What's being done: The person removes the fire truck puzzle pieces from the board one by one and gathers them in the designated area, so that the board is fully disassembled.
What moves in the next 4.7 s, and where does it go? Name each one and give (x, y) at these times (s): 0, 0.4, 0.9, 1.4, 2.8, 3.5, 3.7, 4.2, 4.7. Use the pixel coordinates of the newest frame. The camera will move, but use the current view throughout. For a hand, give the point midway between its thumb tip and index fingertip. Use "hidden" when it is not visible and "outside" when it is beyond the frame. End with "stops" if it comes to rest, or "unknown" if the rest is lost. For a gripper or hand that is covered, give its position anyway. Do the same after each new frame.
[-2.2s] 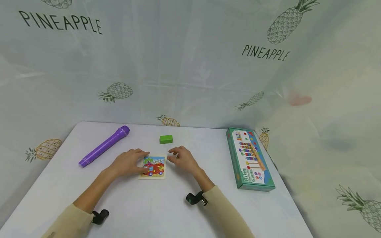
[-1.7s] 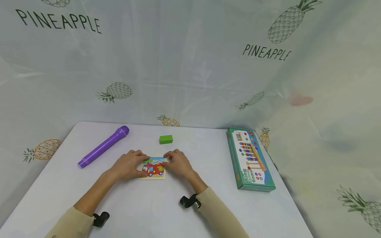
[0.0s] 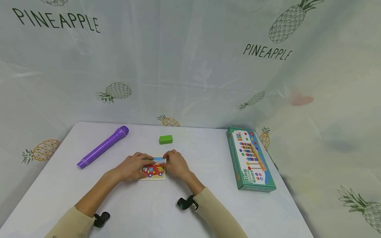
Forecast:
blue puzzle piece with red tab: (161, 161) (161, 161) (161, 161) (161, 161) (166, 155) (190, 158) stops
right hand: (162, 163) (162, 163) (162, 164) (162, 164) (167, 155) (191, 157) stops

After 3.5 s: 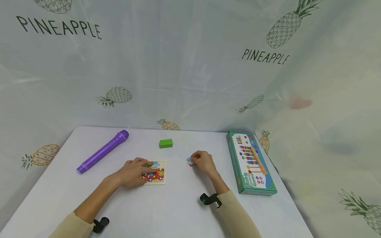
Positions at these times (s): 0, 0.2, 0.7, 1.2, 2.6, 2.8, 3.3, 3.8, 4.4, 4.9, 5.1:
right hand: (191, 160) (191, 161) (191, 161) (191, 161) (162, 166) (158, 168) stops

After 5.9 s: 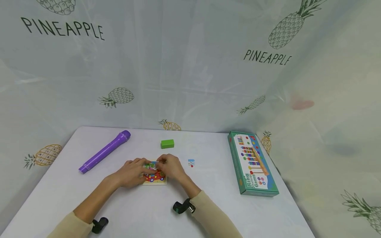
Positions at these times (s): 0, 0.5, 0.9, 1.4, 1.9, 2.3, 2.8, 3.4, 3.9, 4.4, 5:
blue and green ladder puzzle piece: (154, 163) (172, 157) (180, 160) stops
left hand: (150, 177) (150, 177) (150, 177) (150, 177) (150, 178) (149, 178) (148, 176) (148, 177) (142, 175) stops
right hand: (156, 165) (174, 157) (183, 161) (183, 161) (183, 161) (183, 162) (183, 162) (173, 164) (153, 171) (150, 170) (150, 169)

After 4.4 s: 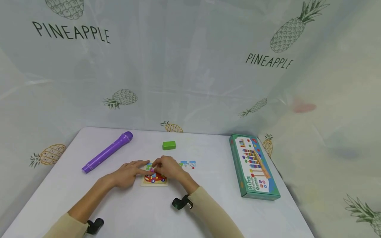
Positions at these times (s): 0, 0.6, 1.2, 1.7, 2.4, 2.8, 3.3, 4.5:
green and blue corner puzzle piece: (149, 167) (149, 167) (149, 167) (149, 165) (162, 160) (173, 162) stops
left hand: (143, 176) (142, 176) (142, 176) (142, 176) (146, 176) (150, 178) stops
right hand: (152, 170) (152, 170) (151, 167) (151, 166) (164, 159) (175, 161) stops

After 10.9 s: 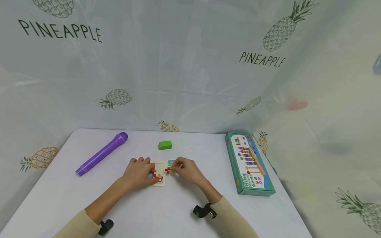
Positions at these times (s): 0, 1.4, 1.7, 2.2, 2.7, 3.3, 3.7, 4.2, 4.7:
red and yellow puzzle piece: (170, 170) (189, 171) stops
left hand: (154, 180) (151, 179) (151, 179) (151, 179) (149, 178) (148, 178) (148, 178) stops
right hand: (172, 170) (192, 171) (192, 172) (192, 174) (192, 175) (187, 172) (160, 175) (152, 175) (152, 175)

